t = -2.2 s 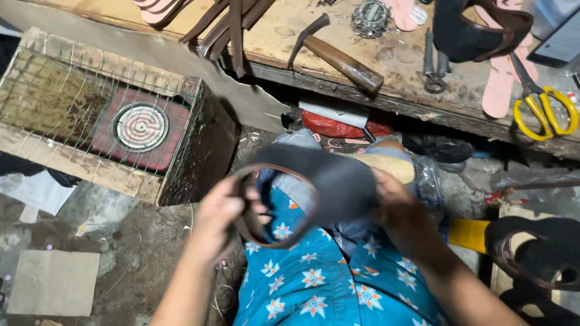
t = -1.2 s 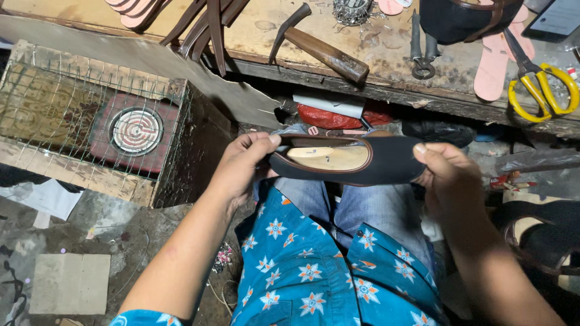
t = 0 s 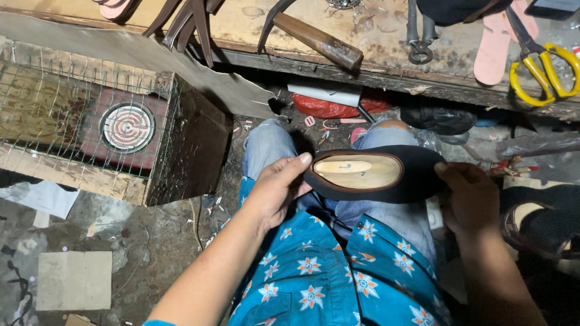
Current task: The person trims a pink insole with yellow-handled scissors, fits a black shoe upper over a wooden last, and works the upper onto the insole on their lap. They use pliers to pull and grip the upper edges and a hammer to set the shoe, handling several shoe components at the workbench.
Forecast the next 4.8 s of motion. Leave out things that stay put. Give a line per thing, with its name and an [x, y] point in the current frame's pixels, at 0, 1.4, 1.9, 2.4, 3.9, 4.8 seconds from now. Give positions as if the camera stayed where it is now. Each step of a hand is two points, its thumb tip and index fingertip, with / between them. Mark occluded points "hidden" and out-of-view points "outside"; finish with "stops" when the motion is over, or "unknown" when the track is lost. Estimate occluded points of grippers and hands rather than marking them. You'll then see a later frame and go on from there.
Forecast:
black shoe upper with brown trim: [403, 174] [405, 177] [389, 153] [366, 153] [308, 156] [310, 161]
wooden last with pink insole: [362, 172] [362, 172] [377, 207] [358, 212] [283, 147] [296, 159]
left hand: [304, 158]/[312, 165] [301, 165]/[310, 168] [366, 174]/[374, 147] [373, 131]/[378, 110] [272, 104]/[282, 111] [278, 109]/[280, 116]
right hand: [441, 167]/[445, 168] [444, 164]/[446, 165] [417, 92]/[416, 91] [373, 93]/[374, 93] [339, 166]/[324, 177] [324, 170]/[306, 173]

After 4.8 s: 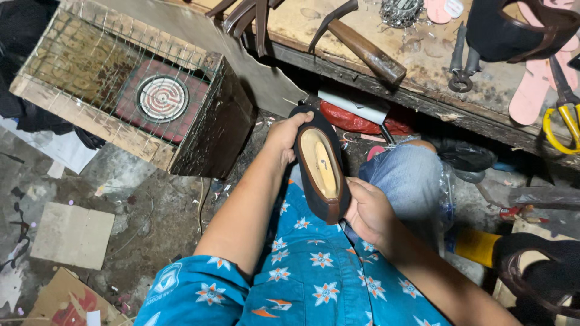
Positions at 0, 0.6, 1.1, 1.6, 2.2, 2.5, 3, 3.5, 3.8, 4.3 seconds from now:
black shoe upper with brown trim: [332, 168] [312, 167] [314, 169] [325, 168] [318, 158] [317, 156] [320, 172] [345, 143] [354, 152] [329, 92]
wooden last with pink insole: [319, 163] [322, 158] [323, 160] [316, 155] [305, 130] [307, 125] [311, 147] [334, 187] [341, 197] [331, 167]
left hand: [311, 113]/[310, 120] [299, 110]/[299, 114] [302, 111]/[303, 115] [296, 110]/[302, 115] [303, 106]/[316, 112] [308, 106]/[319, 114] [309, 105]/[314, 113] [354, 119]/[353, 114] [367, 131]/[358, 128] [342, 100]/[319, 96]
right hand: [344, 179]/[326, 178] [354, 192]/[353, 174] [352, 194]/[354, 173] [358, 194]/[345, 189] [359, 174]/[340, 180] [350, 148]/[327, 156] [342, 171]/[326, 168] [373, 116]/[367, 104] [374, 105]/[373, 103] [376, 119]/[380, 92]

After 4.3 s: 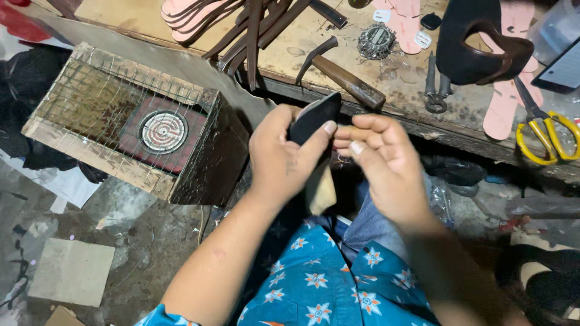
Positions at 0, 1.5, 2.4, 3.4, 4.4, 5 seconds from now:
black shoe upper with brown trim: [314, 122] [361, 223] [309, 146] [313, 144] [302, 187] [333, 144]
wooden last with pink insole: [321, 190] [336, 211] [284, 154] [289, 151] [313, 171] [323, 162]
metal pincer pliers: [436, 90] [436, 90] [438, 89] [444, 198] [393, 223] [348, 168]
left hand: [326, 129]/[305, 126] [353, 207]/[353, 171] [285, 130]/[287, 108] [291, 135]/[287, 112] [359, 211]/[375, 185] [333, 166]/[334, 133]
right hand: [359, 144]/[361, 119] [368, 163]/[367, 161] [427, 122]/[440, 112] [444, 193]/[446, 188] [383, 252]/[385, 236] [344, 182]/[360, 169]

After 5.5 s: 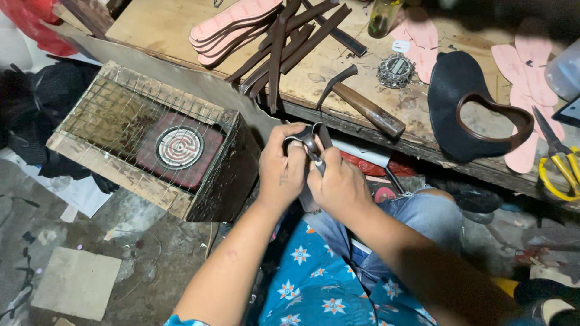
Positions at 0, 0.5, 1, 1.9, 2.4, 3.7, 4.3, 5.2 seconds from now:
black shoe upper with brown trim: [308, 138] [313, 149] [303, 154] [296, 150] [359, 147] [383, 238] [403, 214] [370, 191]
wooden last with pink insole: [306, 172] [306, 174] [301, 189] [309, 181] [334, 183] [357, 224] [382, 203] [363, 242]
metal pincer pliers: [315, 156] [323, 177] [315, 185] [415, 298] stops
wooden-handled hammer: [360, 104] [360, 104] [360, 104] [358, 105] [421, 112] [460, 236] [551, 187] [554, 174]
left hand: [296, 142]/[299, 128] [300, 160]/[307, 141] [299, 156]/[299, 150] [292, 164]/[290, 139] [336, 186]/[334, 159] [385, 214]/[386, 208] [383, 249]/[373, 192] [347, 199]/[359, 193]
right hand: [312, 165]/[326, 157] [325, 196]/[338, 182] [322, 208]/[330, 191] [374, 153]/[387, 123] [401, 148]/[425, 134] [438, 254]/[462, 243] [529, 194]/[537, 203] [397, 208]/[396, 201]

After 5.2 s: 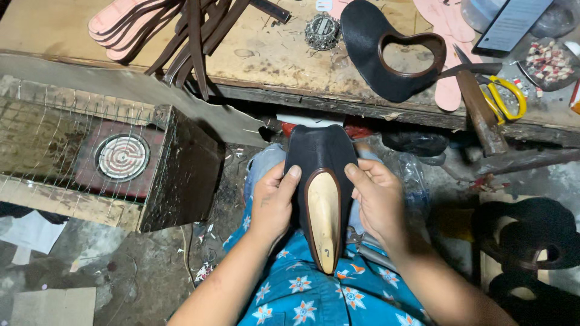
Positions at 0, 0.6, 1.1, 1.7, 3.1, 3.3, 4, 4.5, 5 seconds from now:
black shoe upper with brown trim: [321, 158] [322, 168] [339, 171] [379, 161] [366, 173] [356, 158] [359, 164] [360, 164] [369, 164]
wooden last with pink insole: [324, 210] [326, 221] [339, 224] [360, 155] [355, 185] [352, 176] [348, 184] [352, 178] [364, 177]
metal pincer pliers: [367, 246] [367, 246] [367, 246] [365, 250] [384, 195] [373, 175] [366, 188] [375, 188] [383, 201]
left hand: [298, 171]/[310, 163] [296, 176]/[304, 177] [305, 173]/[363, 182] [360, 178]/[349, 124] [357, 189]/[357, 166] [352, 170]/[352, 152] [352, 172]/[357, 155] [351, 181]/[348, 161] [361, 191]/[367, 158]
right hand: [350, 169]/[348, 163] [354, 172]/[348, 171] [363, 171]/[354, 171] [362, 266]/[367, 239] [372, 203]/[385, 196] [362, 180]/[380, 180] [362, 203]/[375, 198] [368, 206]/[378, 189] [372, 214]/[382, 200]

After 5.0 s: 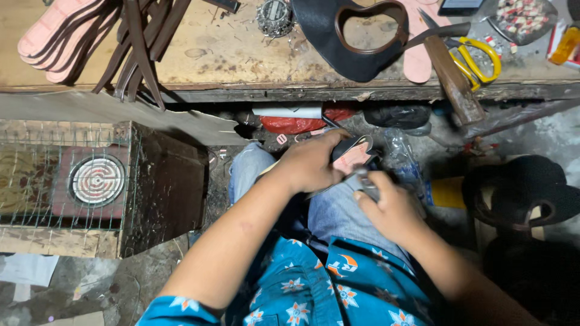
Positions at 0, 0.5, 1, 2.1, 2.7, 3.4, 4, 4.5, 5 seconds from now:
black shoe upper with brown trim: [347, 147] [293, 129] [301, 160] [283, 150] [292, 161] [290, 155] [294, 152] [284, 155] [259, 146]
wooden last with pink insole: [344, 161] [290, 148] [306, 141] [286, 164] [281, 148] [298, 170] [302, 167] [289, 171] [273, 165]
metal pincer pliers: [364, 185] [335, 196] [339, 206] [276, 174] [286, 194] [279, 189] [285, 194] [280, 187] [333, 150]
left hand: [343, 176]/[344, 140] [282, 147]/[261, 118] [296, 183]/[293, 153] [249, 183]/[249, 159] [258, 196]/[262, 176] [259, 195]/[263, 165] [265, 180]/[264, 160] [256, 206]/[259, 161] [213, 171]/[207, 162]
right hand: [359, 197]/[367, 181] [333, 202]/[318, 178] [348, 204]/[320, 197] [281, 186]/[285, 171] [298, 208]/[293, 188] [296, 210]/[302, 199] [293, 208]/[294, 187] [290, 198]/[296, 184] [324, 136]/[316, 143]

